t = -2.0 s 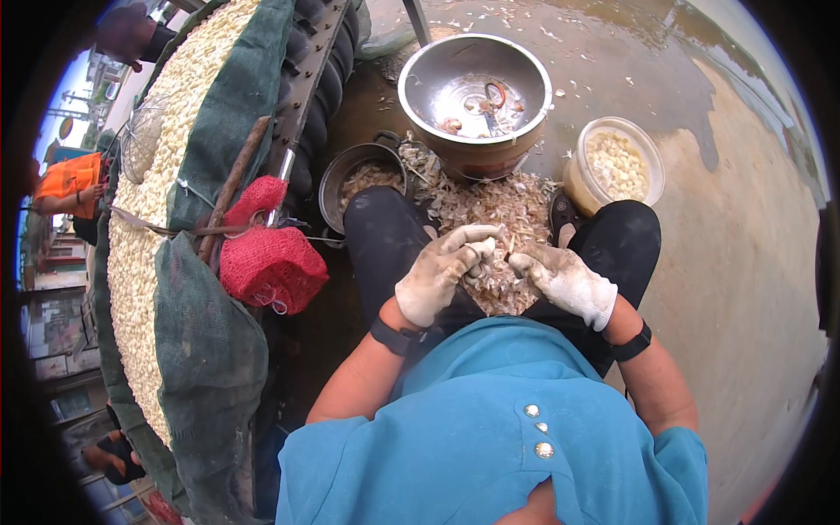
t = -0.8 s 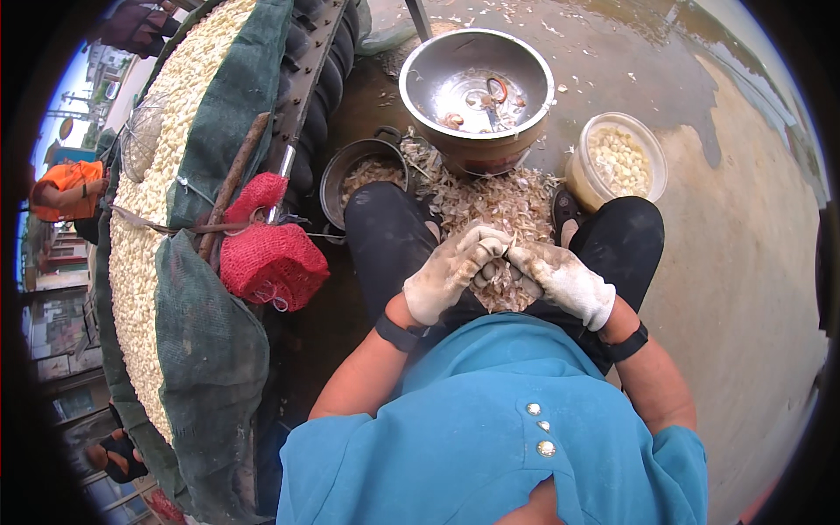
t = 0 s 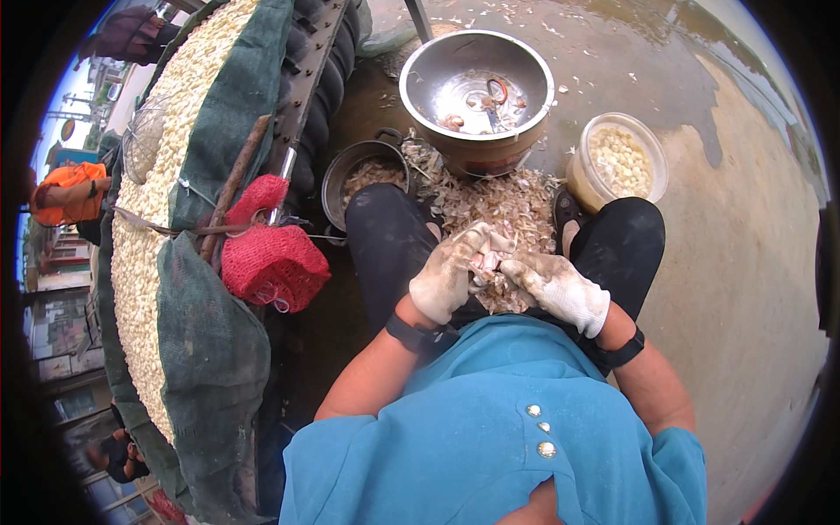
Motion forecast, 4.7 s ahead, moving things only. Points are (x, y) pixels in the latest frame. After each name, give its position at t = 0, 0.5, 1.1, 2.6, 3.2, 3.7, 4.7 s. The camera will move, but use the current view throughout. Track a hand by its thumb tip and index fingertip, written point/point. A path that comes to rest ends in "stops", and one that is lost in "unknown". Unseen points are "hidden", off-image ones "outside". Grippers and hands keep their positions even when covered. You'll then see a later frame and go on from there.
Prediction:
small dark peeling knife: hidden (510, 252) hidden (522, 241) (535, 245) (538, 250) (518, 249)
left hand: (487, 237)/(505, 245) (495, 263)/(507, 247) (494, 272)/(514, 246) (504, 268)/(508, 269) (505, 279)/(507, 279) stops
right hand: (508, 266)/(498, 261) (515, 259)/(514, 260) (514, 267)/(507, 265) (509, 259)/(517, 247) (518, 249)/(507, 262) (517, 253)/(512, 263) (505, 264)/(512, 258)

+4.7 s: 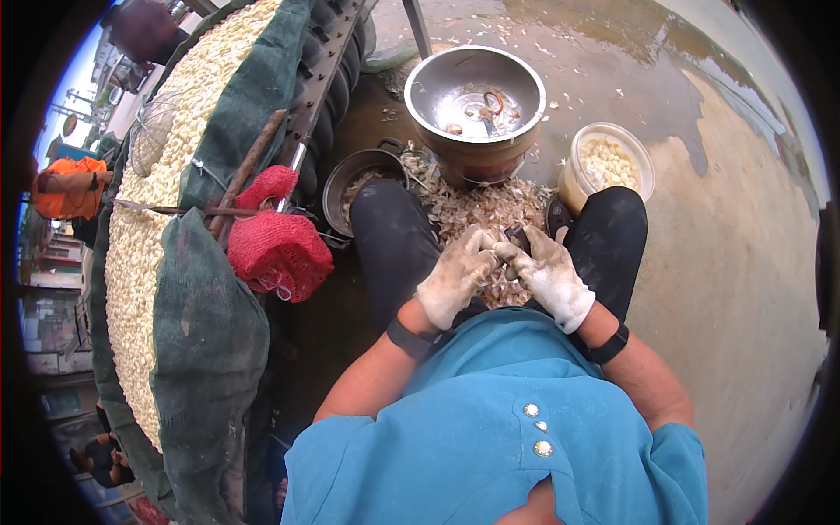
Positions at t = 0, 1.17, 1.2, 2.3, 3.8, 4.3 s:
small dark peeling knife: (517, 238) hidden hidden hidden (519, 224) (529, 221)
left hand: (502, 260)/(508, 258) (501, 254)/(497, 256) (500, 253)/(498, 255) (502, 241)/(504, 243) (479, 219)/(498, 229) (499, 244)/(499, 229)
right hand: (506, 250)/(512, 248) (513, 229)/(505, 243) (513, 229)/(505, 242) (517, 223)/(504, 246) (505, 231)/(517, 227) (513, 223)/(521, 232)

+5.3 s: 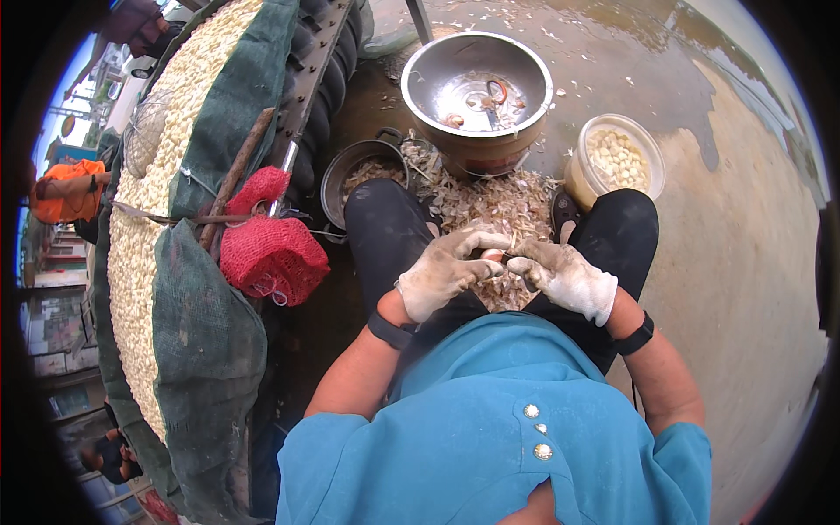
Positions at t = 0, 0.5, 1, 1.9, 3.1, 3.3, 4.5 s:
left hand: (495, 267)/(507, 257) (490, 264)/(505, 250) (484, 258)/(501, 243) (484, 221)/(495, 215) (497, 253)/(508, 223) (496, 255)/(510, 226) (479, 235)/(499, 232)
right hand: (515, 267)/(509, 259) (513, 270)/(499, 270) (512, 260)/(500, 266) (513, 241)/(515, 263) (518, 253)/(524, 247) (517, 254)/(522, 253) (513, 261)/(507, 252)

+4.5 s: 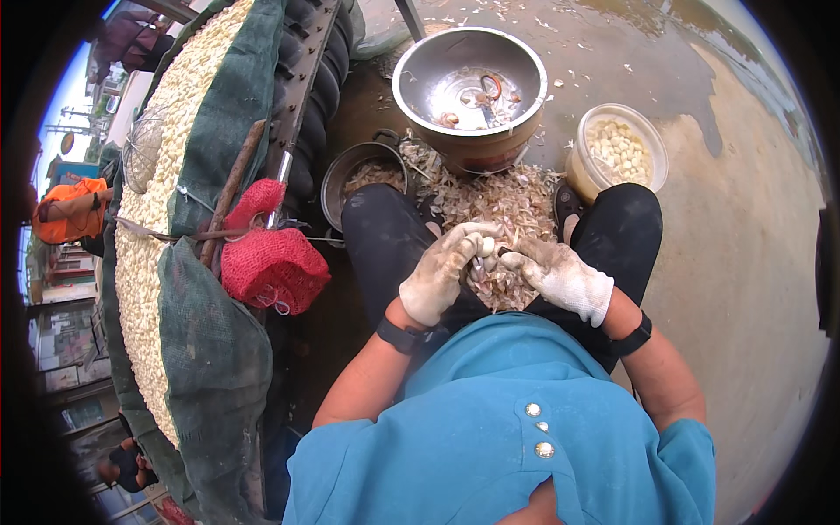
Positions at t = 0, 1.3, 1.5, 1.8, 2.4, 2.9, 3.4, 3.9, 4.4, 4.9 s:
left hand: (474, 238)/(496, 233) (492, 257)/(503, 244) (489, 254)/(504, 248) (468, 228)/(497, 244) (488, 267)/(499, 248) (499, 266)/(507, 245) (494, 260)/(497, 227) (500, 283)/(511, 276) (516, 285)/(523, 292) (515, 290)/(520, 291)
right hand: (511, 263)/(505, 252) (509, 258)/(501, 259) (505, 257)/(500, 262) (504, 268)/(494, 264) (507, 260)/(511, 258) (506, 262)/(501, 257) (509, 268)/(505, 261) (495, 265)/(503, 233) (497, 269)/(514, 244) (495, 274)/(513, 247)

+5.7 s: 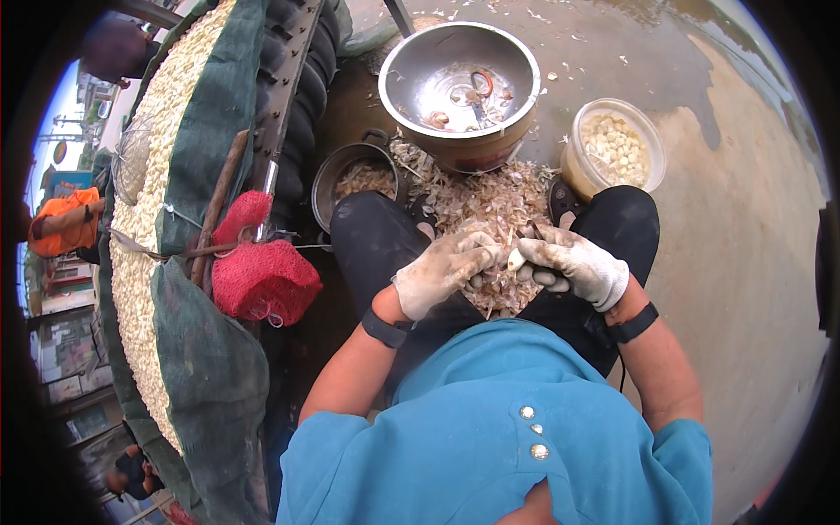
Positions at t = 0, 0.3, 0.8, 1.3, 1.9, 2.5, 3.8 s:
small dark peeling knife: (533, 232) (534, 226) (650, 135) (519, 101) (439, 124) (455, 139) (459, 95)
left hand: (492, 255)/(500, 263) (501, 255)/(504, 261) (499, 207)/(506, 210) (505, 187)/(498, 193) (519, 199)/(522, 203) (520, 191)/(523, 195) (451, 129)/(474, 131)
right hand: (527, 244)/(519, 265) (528, 238)/(516, 252) (633, 137)/(638, 132) (511, 110)/(519, 106) (443, 132)/(444, 122) (459, 145)/(460, 138) (454, 112)/(453, 119)

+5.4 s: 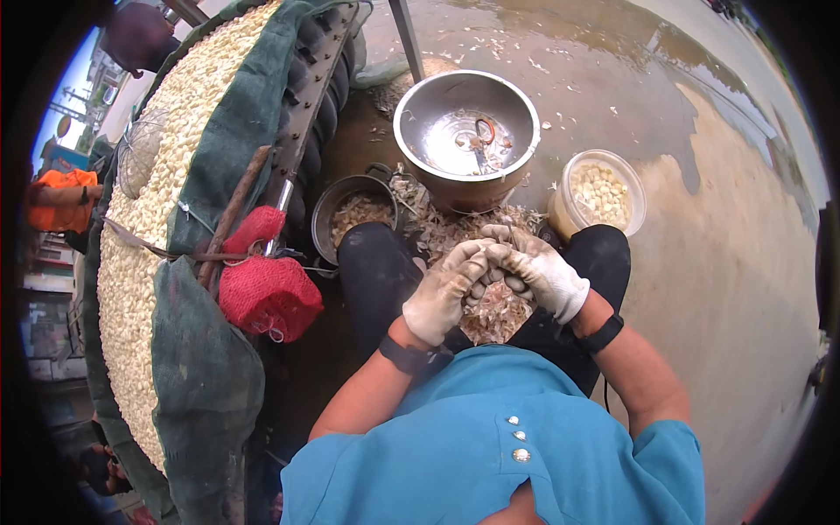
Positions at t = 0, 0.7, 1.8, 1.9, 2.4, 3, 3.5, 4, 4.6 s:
small dark peeling knife: hidden (508, 260) (502, 280) (502, 283) (496, 292) (501, 286) (505, 281) (500, 295) (500, 295)
handful of unpeeled garlic cloves: hidden (463, 272) (473, 278) (473, 279) (484, 292) (474, 293) (478, 284) hidden hidden
left hand: (480, 260)/(494, 245) (481, 271)/(479, 263) (488, 283)/(488, 278) (486, 284)/(487, 280) (479, 279)/(493, 282) (468, 261)/(498, 272) (488, 288)/(495, 274) (482, 302)/(477, 297) (483, 312)/(490, 292)
right hand: (495, 252)/(485, 238) (500, 273)/(506, 262) (510, 290)/(507, 283) (508, 293)/(500, 282) (506, 300)/(492, 303) (502, 295)/(490, 293) (509, 294)/(508, 290) (501, 308)/(513, 298) (507, 307)/(509, 300)

